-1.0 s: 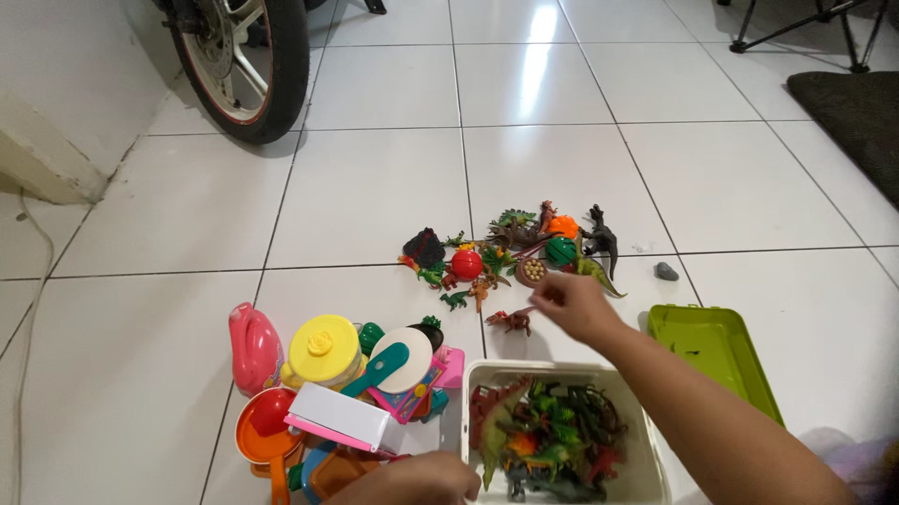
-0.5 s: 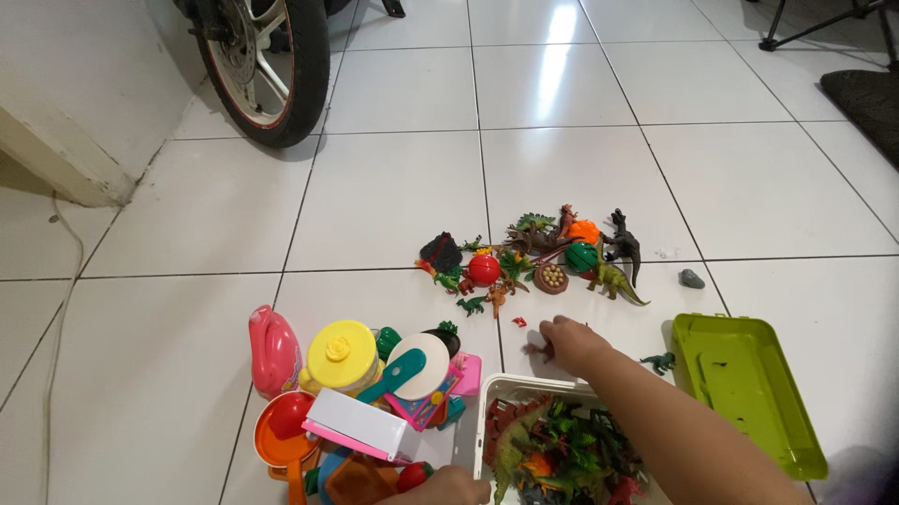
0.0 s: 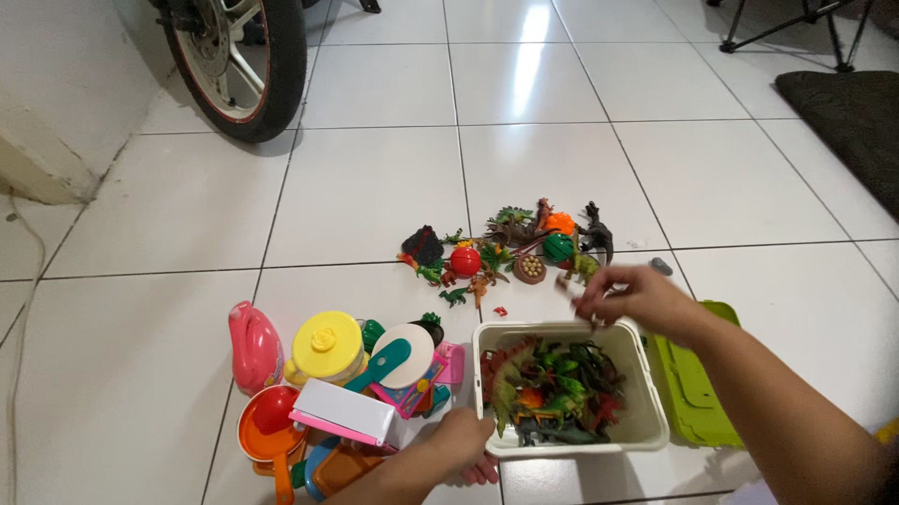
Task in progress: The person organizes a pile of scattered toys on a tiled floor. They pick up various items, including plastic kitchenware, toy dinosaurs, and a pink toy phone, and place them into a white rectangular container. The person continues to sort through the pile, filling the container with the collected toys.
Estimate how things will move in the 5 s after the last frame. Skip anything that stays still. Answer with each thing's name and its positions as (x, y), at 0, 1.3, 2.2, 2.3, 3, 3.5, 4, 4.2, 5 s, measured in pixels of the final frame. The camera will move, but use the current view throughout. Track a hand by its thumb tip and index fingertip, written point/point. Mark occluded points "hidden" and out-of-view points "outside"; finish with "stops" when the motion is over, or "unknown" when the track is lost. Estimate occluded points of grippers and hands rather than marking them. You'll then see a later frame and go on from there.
white rectangular container: (567, 389) (563, 381) (557, 346) (556, 346) (553, 341) (552, 342) (548, 351) (542, 359) (545, 366)
left hand: (491, 424)/(488, 458) (486, 420)/(481, 451) (472, 345)/(470, 341) (475, 345)/(469, 339) (510, 363)/(509, 320) (512, 362)/(500, 314) (517, 366)/(496, 314) (518, 356)/(495, 309) (518, 363)/(496, 313)
right hand: (594, 311)/(595, 309) (493, 384)/(491, 342) (639, 355)/(634, 341) (639, 355)/(635, 338) (557, 329)/(557, 317) (550, 339)/(554, 295) (543, 372)/(539, 351) (537, 363)/(541, 358) (528, 300)/(520, 255)

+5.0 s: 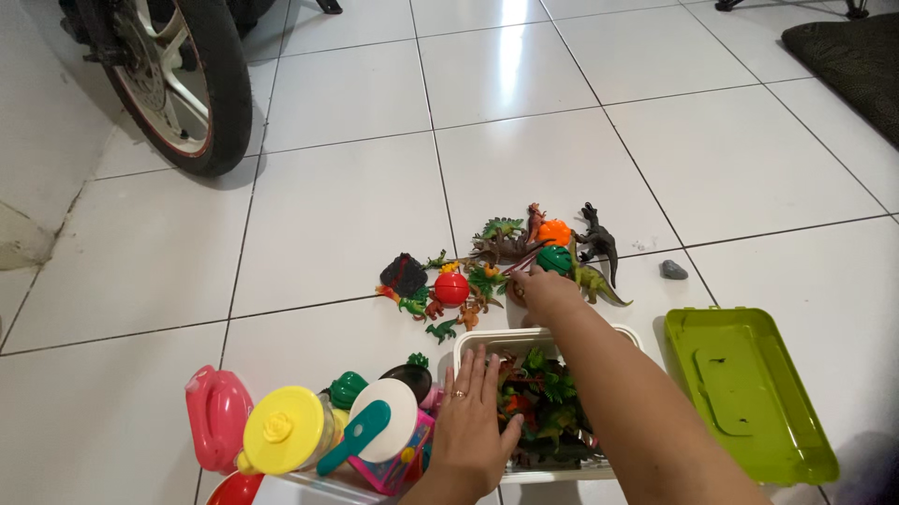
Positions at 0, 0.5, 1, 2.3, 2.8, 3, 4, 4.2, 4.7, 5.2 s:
white rectangular container: (551, 404) (551, 404) (551, 404) (551, 404) (551, 404) (551, 404) (551, 404) (551, 404) (584, 406) (577, 372)
brown toy nest with eggs: (518, 289) (533, 305) (606, 342) (576, 352) stops
gray toy rock: (673, 269) (673, 269) (673, 269) (667, 270) (649, 249) (601, 310) hidden hidden hidden hidden
toy palm tree: (487, 279) (497, 306) (508, 303) stops
left hand: (521, 418)/(490, 357) (521, 416)/(490, 355) (518, 415)/(489, 354) (518, 419)/(491, 355) (523, 416)/(493, 350) (523, 416)/(492, 350) (523, 436)/(490, 365) (532, 448)/(497, 376) (450, 330)/(437, 321) (441, 320)/(438, 312)
right hand: (528, 326)/(515, 274) (533, 311)/(539, 285) (623, 340)/(610, 326) (657, 284)/(664, 256) (652, 239)/(658, 229) (602, 312)/(594, 292) (708, 406)/(697, 401) (678, 353)/(680, 296) (672, 363)/(681, 352) (664, 339)/(670, 328)

